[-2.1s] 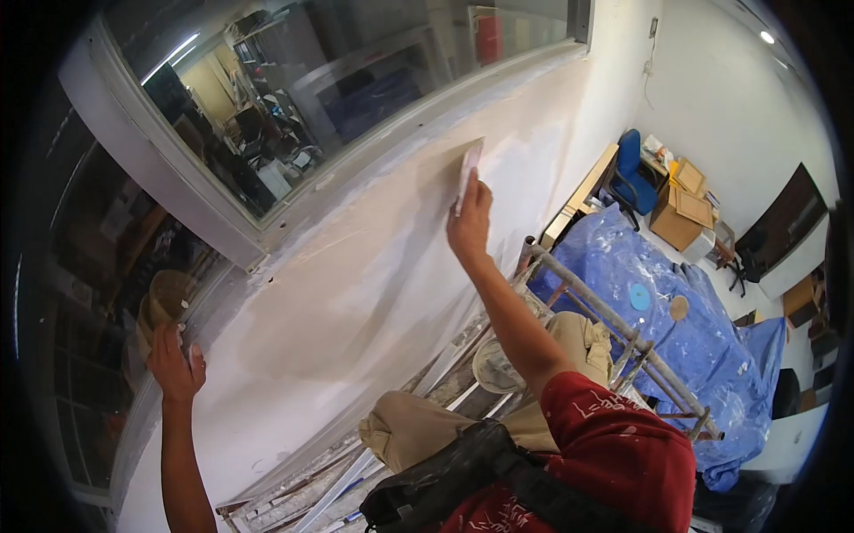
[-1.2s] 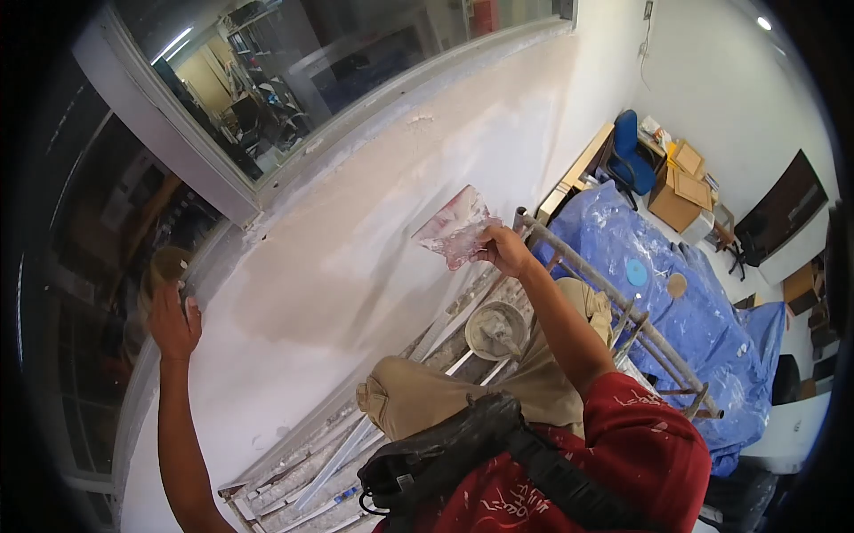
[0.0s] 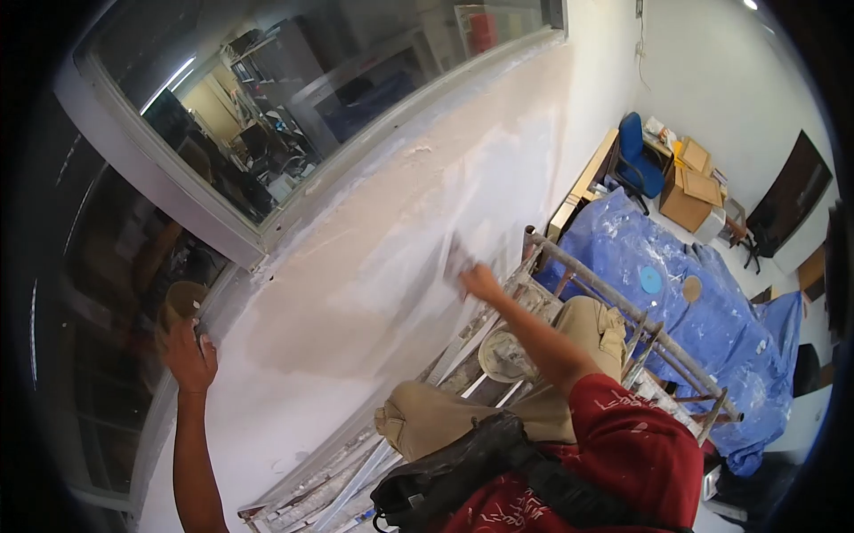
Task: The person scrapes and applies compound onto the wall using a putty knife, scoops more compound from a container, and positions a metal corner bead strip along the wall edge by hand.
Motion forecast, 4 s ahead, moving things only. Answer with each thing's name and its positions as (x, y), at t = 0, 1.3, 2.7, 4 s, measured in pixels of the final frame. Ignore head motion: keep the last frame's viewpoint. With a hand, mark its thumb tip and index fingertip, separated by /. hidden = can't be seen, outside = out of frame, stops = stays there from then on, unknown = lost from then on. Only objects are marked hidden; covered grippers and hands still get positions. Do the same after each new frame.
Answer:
wide red plastic scraper: (459, 260) (493, 123) (444, 260) (432, 236)
right hand: (463, 270)/(466, 263) (495, 145)/(495, 125) (458, 279)/(441, 258) (450, 254)/(441, 236)

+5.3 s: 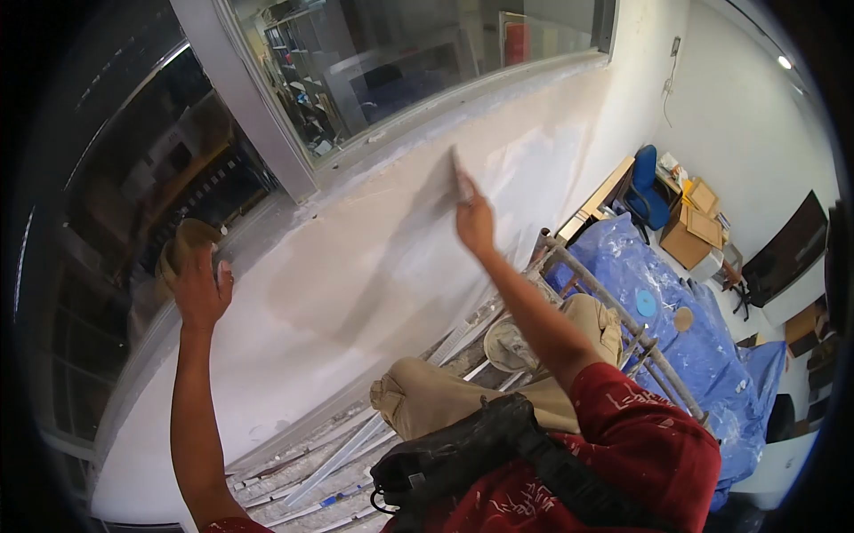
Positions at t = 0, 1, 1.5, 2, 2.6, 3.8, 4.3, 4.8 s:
wide red plastic scraper: (459, 176) (449, 178) (459, 248) (405, 258) (442, 242) (390, 223) (462, 275) (552, 215)
left hand: (219, 262)/(209, 242) (218, 263)/(208, 245) (215, 266)/(206, 246) (215, 264)/(206, 245) (217, 263)/(208, 245) (212, 264)/(205, 243) (212, 264)/(205, 242) (249, 73)/(246, 44)
right hand: (463, 209)/(462, 170) (453, 215)/(444, 179) (465, 273)/(461, 246) (416, 290)/(402, 259) (453, 260)/(448, 242) (395, 256)/(392, 216) (489, 280)/(469, 267) (566, 230)/(555, 227)

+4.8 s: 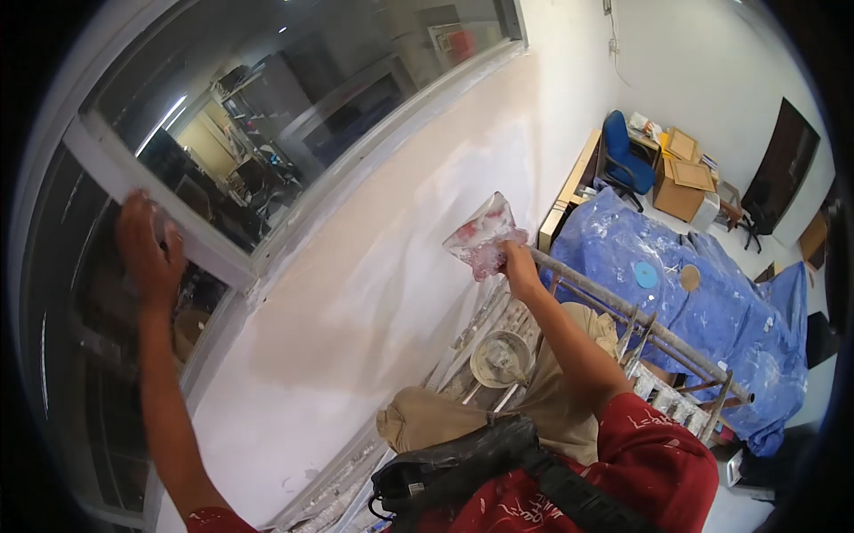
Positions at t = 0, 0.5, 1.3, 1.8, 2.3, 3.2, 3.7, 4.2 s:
wide red plastic scraper: (484, 235) (473, 136) (490, 135) (408, 256) (501, 146) (481, 218) (502, 106) (510, 149)
left hand: (163, 223)/(153, 202) (173, 164)/(156, 127) (169, 162)/(159, 127) (169, 163)/(157, 128) (168, 165)/(153, 134) stops
right hand: (501, 245)/(491, 245) (479, 165)/(478, 136) (492, 154)/(494, 131) (429, 272)/(411, 245) (509, 157)/(504, 154) (493, 229)/(488, 209) (504, 118)/(501, 110) (528, 151)/(518, 153)

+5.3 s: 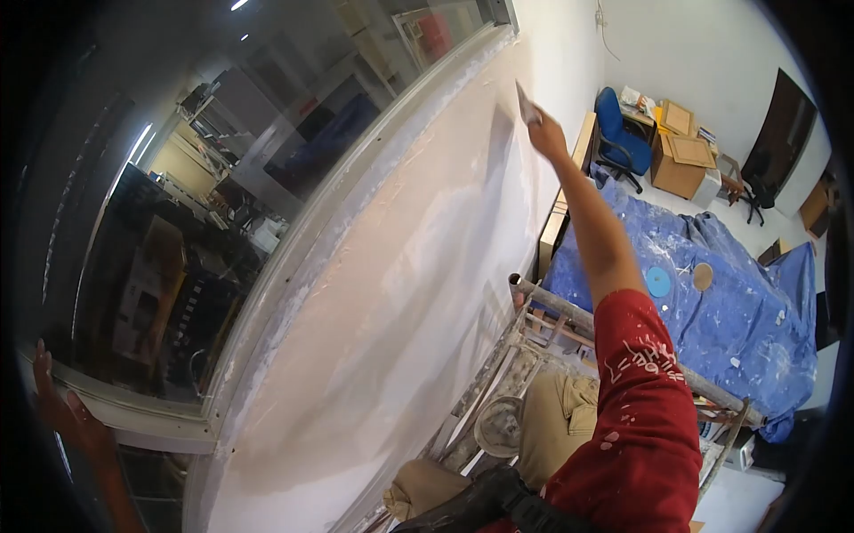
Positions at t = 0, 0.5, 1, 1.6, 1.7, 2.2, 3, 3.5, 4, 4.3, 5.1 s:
wide red plastic scraper: (526, 105) (467, 156) (492, 122) (493, 112) (498, 162) (488, 135) (477, 297) (525, 127) (509, 128) (446, 243) (398, 290)
right hand: (532, 123)/(530, 103) (504, 172)/(485, 149) (501, 158)/(490, 128) (500, 148)/(492, 116) (513, 189)/(496, 159) (488, 164)/(486, 133) (509, 295)/(493, 289) (534, 127)/(528, 121) (518, 128)/(509, 120) (471, 240)/(456, 228) (429, 322)/(403, 296)

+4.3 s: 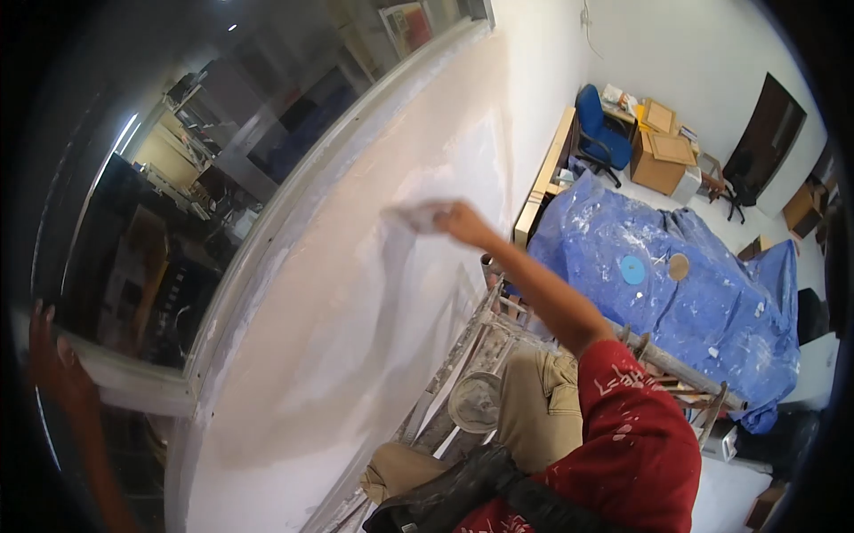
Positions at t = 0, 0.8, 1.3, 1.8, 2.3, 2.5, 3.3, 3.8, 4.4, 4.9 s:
wide red plastic scraper: (416, 216) (369, 253) (371, 300) (338, 264) (337, 362) (337, 343) (361, 302) (320, 376) (371, 409) (397, 412)
left hand: (59, 338)/(45, 309) (55, 340)/(43, 320) (53, 343)/(46, 323) (55, 342)/(47, 325) (55, 345)/(47, 331) (55, 345)/(47, 331) (56, 346)/(48, 334) (57, 345)/(48, 331) (58, 345)/(45, 331) (61, 366)/(52, 360)
right hand: (440, 212)/(426, 202) (398, 284)/(373, 257) (386, 332)/(363, 310) (350, 294)/(337, 260) (358, 378)/(343, 354) (355, 370)/(341, 335) (363, 335)/(359, 299) (338, 401)/(314, 382) (395, 419)/(377, 406) (421, 408)/(417, 411)

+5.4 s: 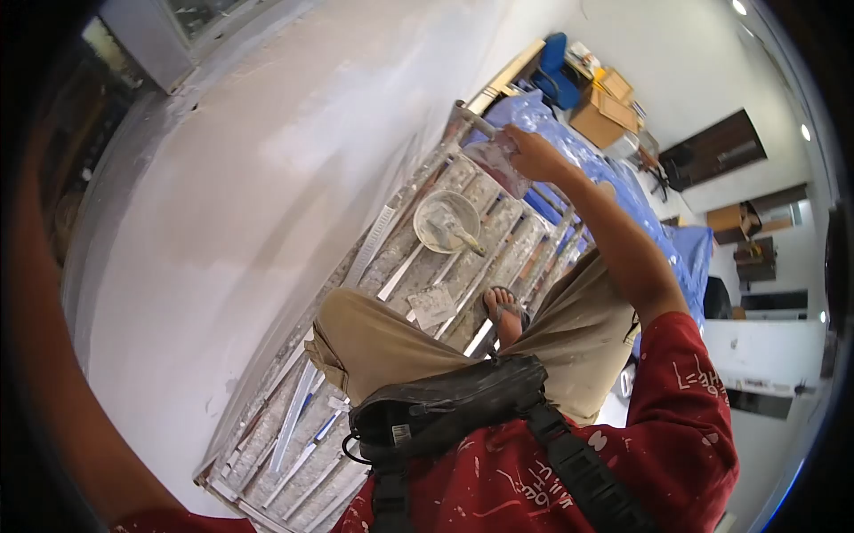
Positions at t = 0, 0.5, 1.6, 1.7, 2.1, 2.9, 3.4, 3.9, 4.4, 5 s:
wide red plastic scraper: (498, 160) (575, 166) (576, 196) (582, 203) (595, 205) (591, 216) (586, 221) (584, 219) (576, 219) (570, 221)
small compound-covered putty knife: (458, 231) (458, 231) (458, 231) (458, 231) (463, 234) (455, 235) (451, 235) (450, 231) (442, 221) (443, 229)
right hand: (515, 154)/(502, 130) (587, 149)/(569, 123) (579, 177)/(571, 175) (585, 183)/(577, 178) (606, 195)/(593, 182) (594, 196)/(590, 195) (593, 202)/(587, 198) (590, 200)/(585, 196) (581, 197)/(579, 196) (578, 201)/(572, 193)

